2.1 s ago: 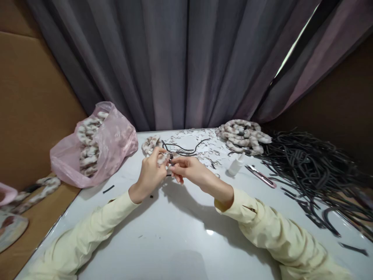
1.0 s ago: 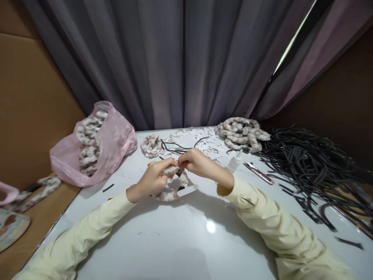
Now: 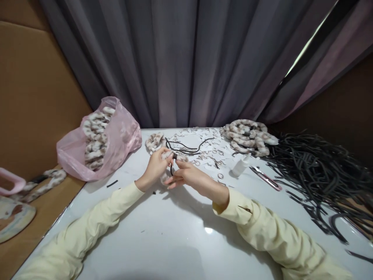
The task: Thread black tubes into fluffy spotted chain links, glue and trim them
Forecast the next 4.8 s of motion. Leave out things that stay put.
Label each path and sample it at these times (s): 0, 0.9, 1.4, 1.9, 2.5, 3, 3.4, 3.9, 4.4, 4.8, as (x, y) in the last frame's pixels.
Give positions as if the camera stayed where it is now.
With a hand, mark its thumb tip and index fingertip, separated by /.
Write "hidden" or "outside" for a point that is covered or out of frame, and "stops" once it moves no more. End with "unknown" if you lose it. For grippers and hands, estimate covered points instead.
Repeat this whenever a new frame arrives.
fluffy spotted ring with black wrapping: (171, 165) (175, 178) (177, 183) (179, 177) (171, 158) (178, 157) (179, 162) (178, 178) (184, 187) (186, 183)
left hand: (174, 153)/(173, 155) (168, 169)/(178, 168) (176, 165)/(180, 163) (168, 169)/(183, 162) (171, 149)/(171, 151) (165, 161)/(175, 149) (163, 166)/(179, 160) (167, 167)/(176, 169) (170, 174)/(185, 173) (167, 175)/(190, 166)
right hand: (173, 174)/(167, 162) (190, 175)/(184, 177) (188, 160)/(185, 163) (191, 153)/(186, 151) (169, 165)/(167, 154) (175, 159)/(175, 168) (174, 166)/(178, 173) (192, 167)/(186, 168) (189, 166)/(195, 173) (187, 165)/(180, 171)

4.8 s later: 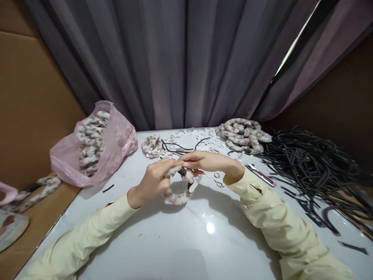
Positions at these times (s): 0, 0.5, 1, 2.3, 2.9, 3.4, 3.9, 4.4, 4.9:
fluffy spotted ring with black wrapping: (181, 184) (166, 164) (170, 162) (172, 173) (173, 175) (172, 177) (174, 164) (168, 165) (167, 163)
left hand: (163, 177)/(184, 167) (163, 150)/(163, 157) (168, 155)/(169, 155) (160, 168)/(171, 163) (167, 164)/(173, 163) (162, 168)/(174, 163) (175, 154)/(179, 161) (176, 158)/(165, 171) (173, 153)/(177, 167)
right hand: (182, 166)/(176, 172) (173, 174)/(164, 162) (167, 162)/(168, 171) (181, 161)/(178, 162) (181, 157)/(179, 160) (176, 157)/(178, 162) (178, 153)/(180, 156) (180, 152)/(176, 155) (181, 153)/(175, 157)

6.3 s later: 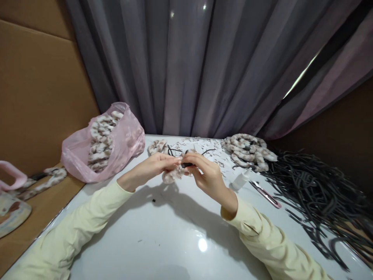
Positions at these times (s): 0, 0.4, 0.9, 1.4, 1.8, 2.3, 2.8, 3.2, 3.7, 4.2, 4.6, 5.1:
fluffy spotted ring with black wrapping: (175, 172) (175, 176) (174, 178) (173, 188) (178, 189) (177, 185) (180, 185) (183, 189) (183, 188) (182, 197) (179, 200) (179, 196)
small white glue bottle: (240, 181) (240, 181) (240, 181) (240, 181) (240, 181) (240, 181) (240, 181) (240, 181) (240, 181) (240, 181) (238, 182) (218, 187)
left hand: (183, 161)/(186, 173) (187, 168)/(185, 174) (181, 160)/(183, 177) (188, 181)/(186, 188) (193, 180)/(189, 188) (188, 170)/(185, 182) (187, 173)/(187, 182) (188, 177)/(189, 189) (187, 180)/(186, 191) (192, 190)/(191, 199) (193, 189)/(191, 196) (190, 186)/(189, 188)
right hand: (189, 165)/(182, 165) (190, 166)/(183, 162) (187, 170)/(183, 169) (184, 179)/(180, 181) (188, 180)/(183, 184) (187, 176)/(184, 173) (190, 184)/(193, 191) (196, 185)/(198, 193) (199, 197)/(191, 200) (206, 197)/(215, 209) (236, 185)/(242, 183) (221, 190)/(216, 186)

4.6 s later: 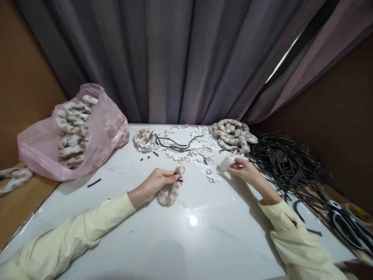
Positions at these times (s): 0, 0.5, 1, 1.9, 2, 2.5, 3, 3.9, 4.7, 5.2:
small white glue bottle: (226, 165) (208, 171) (204, 181) (201, 180) (200, 180) (200, 180) (202, 178) (199, 179) (205, 168) (234, 154)
left hand: (183, 176)/(182, 182) (181, 173)/(180, 175) (180, 173)/(180, 175) (181, 172)/(180, 177) (181, 173)/(179, 177) (181, 173)/(180, 176) (181, 173)/(180, 176) (181, 173)/(181, 176) (181, 173)/(179, 177) (178, 166)/(173, 174)
right hand: (224, 168)/(228, 165) (210, 174)/(206, 170) (202, 181)/(202, 180) (201, 181)/(200, 179) (201, 181)/(200, 179) (201, 181)/(201, 179) (203, 179)/(204, 180) (201, 180)/(202, 179) (216, 169)/(212, 169) (230, 159)/(228, 155)

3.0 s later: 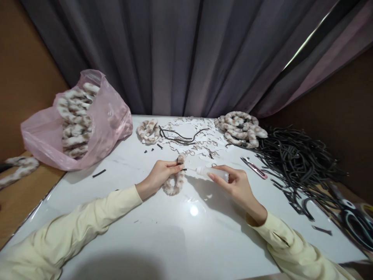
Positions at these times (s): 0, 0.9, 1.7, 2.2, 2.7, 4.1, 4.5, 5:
fluffy spotted ring with black wrapping: (174, 177) (174, 178) (174, 178) (170, 176) (173, 173) (180, 158) (178, 159) (175, 156)
small white glue bottle: (213, 173) (211, 175) (221, 162) (249, 148) (243, 151) stops
pink utility knife: (254, 169) (254, 169) (254, 169) (254, 169) (251, 164) (210, 153) (203, 158) (200, 160)
left hand: (186, 167)/(185, 170) (186, 166)/(186, 170) (186, 166)/(184, 171) (183, 159)/(178, 168) (178, 156)/(181, 160) (180, 140)/(180, 153) (182, 146)/(184, 152) (182, 148)/(182, 152)
right hand: (210, 173)/(211, 174) (208, 174)/(208, 174) (224, 164)/(219, 164) (238, 153)/(235, 148) (241, 164)/(244, 160) (204, 157)/(205, 161) (199, 164)/(196, 163) (197, 164)/(195, 166)

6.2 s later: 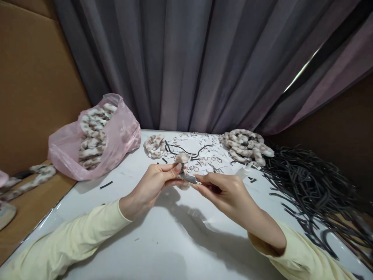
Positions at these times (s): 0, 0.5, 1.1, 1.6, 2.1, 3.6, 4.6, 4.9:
fluffy spotted ring with black wrapping: (182, 170) (182, 167) (183, 166) (181, 167) (180, 165) (180, 163) (182, 157) (181, 154)
pink utility knife: (198, 183) (198, 182) (202, 179) (197, 181) (195, 174) (189, 175) (190, 167) (190, 164)
left hand: (185, 166)/(191, 171) (187, 164)/(190, 171) (186, 162)/(191, 167) (186, 164)/(189, 170) (180, 162)/(182, 166) (184, 161)/(187, 165) (187, 153)/(189, 159) (187, 150)/(188, 155)
right hand: (197, 184)/(200, 190) (194, 182)/(198, 189) (197, 180)/(197, 184) (195, 181)/(193, 183) (191, 176)/(196, 186) (190, 177)/(189, 176) (193, 171)/(190, 165) (191, 167)/(191, 170)

